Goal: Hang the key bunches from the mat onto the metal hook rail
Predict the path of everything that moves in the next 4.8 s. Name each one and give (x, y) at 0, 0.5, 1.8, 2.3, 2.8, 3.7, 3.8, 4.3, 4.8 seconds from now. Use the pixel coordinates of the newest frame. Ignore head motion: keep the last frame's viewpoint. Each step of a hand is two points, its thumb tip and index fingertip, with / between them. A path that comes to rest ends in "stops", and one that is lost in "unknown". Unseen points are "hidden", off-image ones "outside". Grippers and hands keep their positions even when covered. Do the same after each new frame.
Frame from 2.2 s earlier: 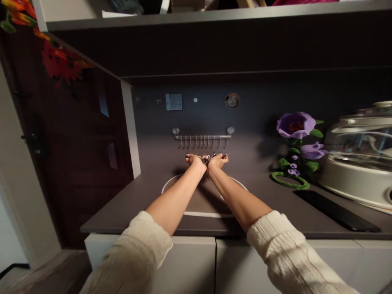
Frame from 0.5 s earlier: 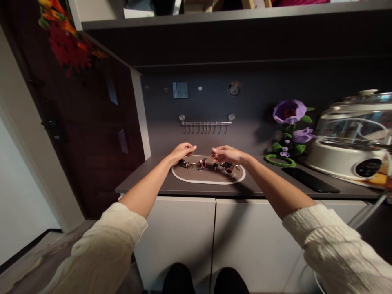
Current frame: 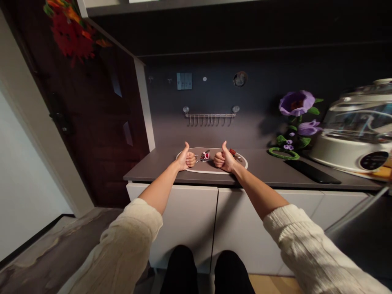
small black-headed key bunch: hidden hidden (186, 155) (186, 153) (187, 148) (191, 147) (192, 144) (192, 127) (190, 126)
left hand: (184, 142)/(186, 157) (190, 139)/(190, 153) (186, 150)/(187, 152) (186, 147)/(188, 149) (187, 143)/(189, 144) (191, 142)/(192, 143) (190, 141)/(191, 142) (182, 141)/(184, 144) (182, 141)/(184, 144)
right hand: (225, 141)/(225, 157) (218, 137)/(217, 152) (196, 149)/(194, 150) (195, 149)/(193, 149) (193, 147)/(192, 148) (193, 143)/(193, 144) (194, 140)/(194, 142) (194, 124)/(194, 125) (193, 121)/(192, 121)

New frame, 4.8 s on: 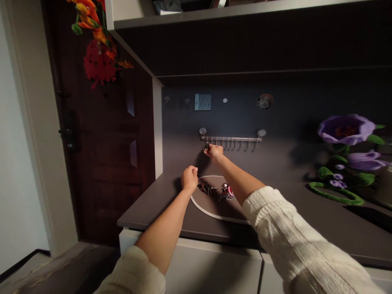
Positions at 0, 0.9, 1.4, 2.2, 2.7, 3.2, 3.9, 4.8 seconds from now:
black and silver key bunch: hidden hidden (202, 187) (202, 187) (198, 182) (201, 176) (207, 181) (212, 165)
left hand: (196, 168)/(198, 172) (192, 170)/(195, 172) (194, 174)/(196, 175) (200, 182)/(201, 183) (196, 175)/(199, 176) (198, 169)/(200, 169) (207, 174)/(206, 174) (203, 174)/(205, 177)
right hand: (209, 144)/(208, 145) (207, 150)/(208, 150) (209, 160)/(209, 159) (210, 182)/(205, 180) (209, 183)/(204, 182) (207, 178)/(205, 177) (209, 175)/(208, 177) (215, 159)/(214, 161)

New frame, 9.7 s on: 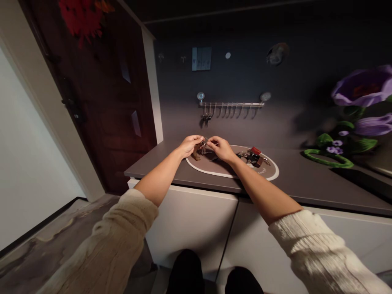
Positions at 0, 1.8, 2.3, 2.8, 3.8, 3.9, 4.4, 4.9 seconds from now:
key bunch with tan strap: (200, 149) (213, 124) (213, 121) (214, 122) (211, 125) stops
left hand: (205, 137)/(204, 139) (203, 141)/(204, 145) (203, 141)/(204, 144) (203, 141)/(204, 145) (202, 145)/(205, 146) (202, 146)/(204, 147) (202, 151)/(201, 152) (202, 147)/(202, 149)
right hand: (208, 143)/(207, 144) (221, 112)/(219, 113) (219, 109)/(218, 111) (218, 112)/(217, 115) (214, 136)/(214, 134) (214, 139)/(213, 138) (212, 150)/(209, 149) (212, 150)/(209, 149)

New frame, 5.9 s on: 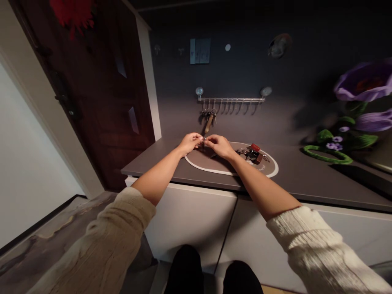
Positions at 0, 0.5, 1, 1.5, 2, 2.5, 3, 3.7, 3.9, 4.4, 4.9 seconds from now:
small silver key bunch: (203, 143) (206, 143) (210, 141) (222, 120) (222, 113) (221, 117) (220, 118) stops
left hand: (204, 137)/(203, 140) (206, 138)/(206, 138) (206, 140)/(207, 142) (208, 141)/(209, 144) (208, 142)/(209, 145) (208, 142)/(209, 145) (207, 141)/(208, 144) (216, 142)/(218, 143) (220, 143)/(221, 144) (223, 147)/(221, 148) (215, 142)/(216, 146)
right hand: (205, 142)/(205, 142) (208, 139)/(208, 141) (212, 134)/(213, 136) (222, 113)/(223, 116) (224, 108)/(224, 108) (223, 113)/(224, 112) (221, 117)/(222, 116) (229, 137)/(228, 135) (230, 140)/(229, 138) (232, 145)/(227, 143) (230, 145)/(227, 144)

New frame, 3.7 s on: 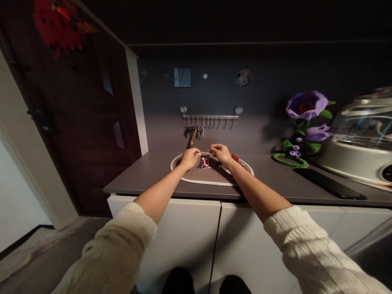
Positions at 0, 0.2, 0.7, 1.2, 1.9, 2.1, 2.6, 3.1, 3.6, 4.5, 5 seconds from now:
key bunch with pink loop: (205, 162) (205, 162) (205, 162) (205, 162) (205, 158) (204, 157) (205, 154) (209, 150) (213, 156) (208, 156) (207, 133)
left hand: (200, 154)/(202, 154) (203, 154)/(204, 155) (206, 158)/(205, 159) (199, 153)/(200, 157) (191, 146)/(195, 147) (191, 146)/(195, 146) (190, 145)/(192, 144) (192, 145)/(195, 145) (203, 149)/(204, 147) (198, 144)/(200, 149) (199, 148)/(199, 155)
right hand: (211, 148)/(210, 147) (213, 152)/(211, 150) (214, 155)/(210, 154) (213, 155)/(210, 154) (207, 150)/(206, 153) (205, 148)/(203, 154) (206, 149)/(205, 150) (211, 145)/(209, 146) (209, 145)/(208, 144) (208, 144)/(209, 146) (211, 124)/(212, 126)

